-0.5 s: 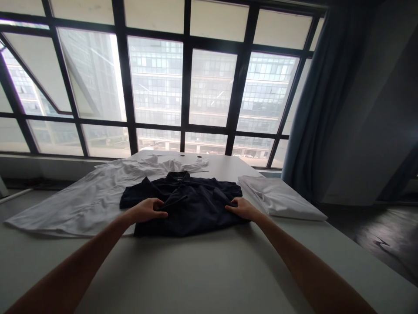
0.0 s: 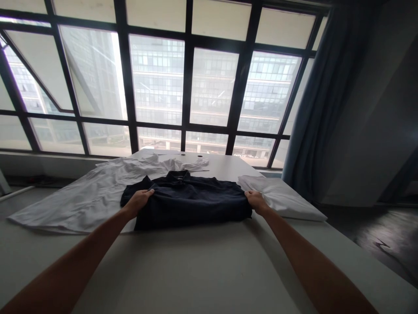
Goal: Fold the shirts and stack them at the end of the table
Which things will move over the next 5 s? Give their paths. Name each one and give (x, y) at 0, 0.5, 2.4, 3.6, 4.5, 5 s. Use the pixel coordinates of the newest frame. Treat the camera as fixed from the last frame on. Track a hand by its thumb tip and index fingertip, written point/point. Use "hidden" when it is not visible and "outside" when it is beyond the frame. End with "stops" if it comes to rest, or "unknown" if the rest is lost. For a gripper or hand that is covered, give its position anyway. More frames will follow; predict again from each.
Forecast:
navy button-up shirt: (193, 204) (191, 226) (190, 233) (193, 215) stops
left hand: (157, 189)/(157, 197) (133, 184)/(130, 200) (125, 189)/(123, 188) (182, 170)/(181, 167) (193, 186)/(193, 187) (196, 185)/(190, 188)
right hand: (239, 193)/(237, 196) (263, 184)/(256, 195) (248, 194)/(250, 191) (210, 173)/(211, 172) (195, 186)/(195, 186) (196, 186)/(195, 187)

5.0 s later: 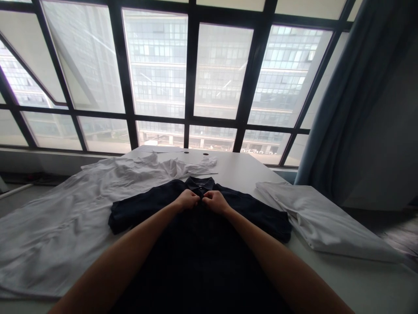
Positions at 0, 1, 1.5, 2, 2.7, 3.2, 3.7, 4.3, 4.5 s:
navy button-up shirt: (201, 246) (201, 250) (201, 250) (199, 256) (203, 260) (202, 263) stops
left hand: (203, 198)/(195, 204) (205, 195)/(198, 204) (204, 195)/(202, 198) (194, 205)/(199, 202) (202, 221)/(200, 223) (207, 215)/(201, 221) stops
right hand: (203, 200)/(202, 200) (201, 200)/(203, 201) (205, 196)/(205, 201) (198, 211)/(204, 213) (209, 217)/(208, 221) (206, 214)/(206, 216) stops

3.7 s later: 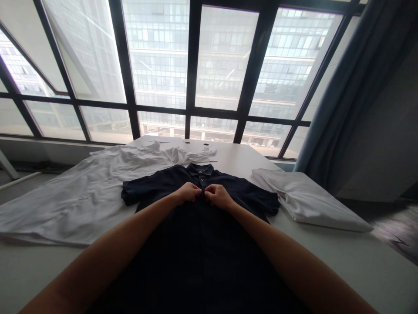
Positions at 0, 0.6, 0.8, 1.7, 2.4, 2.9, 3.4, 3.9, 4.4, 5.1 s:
left hand: (205, 192)/(199, 196) (206, 190)/(200, 196) (207, 192)/(200, 196) (197, 190)/(194, 182) (140, 183)/(132, 184) (157, 164)/(154, 161) (195, 204)/(195, 199) (184, 206)/(182, 207) (175, 201)/(176, 199) (186, 178)/(188, 172)
right hand: (205, 193)/(204, 193) (203, 194)/(204, 195) (205, 193)/(204, 195) (214, 189)/(219, 182) unknown

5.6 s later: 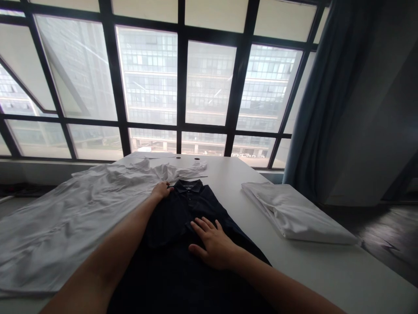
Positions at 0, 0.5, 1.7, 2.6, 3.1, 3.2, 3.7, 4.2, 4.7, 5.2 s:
navy button-up shirt: (188, 248) (189, 239) (186, 228) (190, 252) (202, 256) (206, 256) (207, 260) (195, 259) stops
left hand: (173, 189)/(170, 187) (172, 189)/(169, 188) (175, 184)/(172, 178) (127, 264)/(128, 240) (178, 271)/(185, 240) (186, 277)/(195, 247) (204, 303)/(204, 267) outside/(194, 294) (193, 289)/(200, 275) (188, 297)/(192, 295)
right hand: (188, 244)/(190, 223) (207, 192)/(210, 194) (202, 193)/(205, 186) (246, 238)/(247, 229) (240, 232)/(236, 224) (241, 232)/(235, 225) (232, 240)/(225, 222) (206, 265)/(200, 236) (205, 263)/(198, 237) (201, 262)/(196, 236)

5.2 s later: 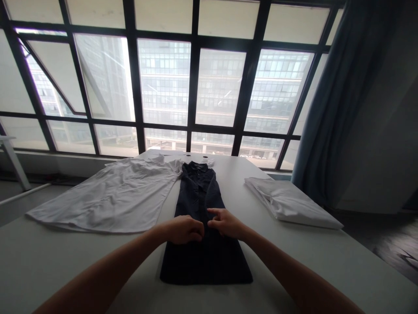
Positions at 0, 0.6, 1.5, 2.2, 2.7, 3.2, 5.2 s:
navy button-up shirt: (202, 222) (201, 222) (201, 223) (203, 230) (202, 231) (204, 217) (200, 214)
left hand: (200, 239)/(202, 240) (183, 255)/(195, 220) (186, 236)/(192, 221) (188, 252)/(197, 225) (204, 201)/(198, 206) (217, 184)/(214, 184) unknown
right hand: (208, 224)/(205, 209) (196, 226)/(195, 223) (196, 235)/(205, 245) (202, 266)/(205, 263) (203, 243)/(200, 238) (196, 249)/(196, 240) (189, 256)/(186, 244)

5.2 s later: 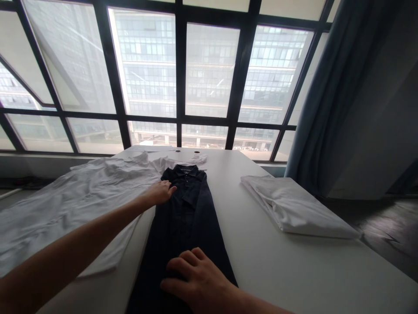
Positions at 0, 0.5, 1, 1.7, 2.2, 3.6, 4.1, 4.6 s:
navy button-up shirt: (184, 235) (185, 252) (184, 271) (179, 272) (182, 260) (181, 260) (185, 295) (184, 238)
right hand: (164, 310)/(162, 288) (194, 293)/(183, 290) outside outside outside (222, 279)/(203, 272) (217, 241)/(218, 244) (202, 202)/(206, 206)

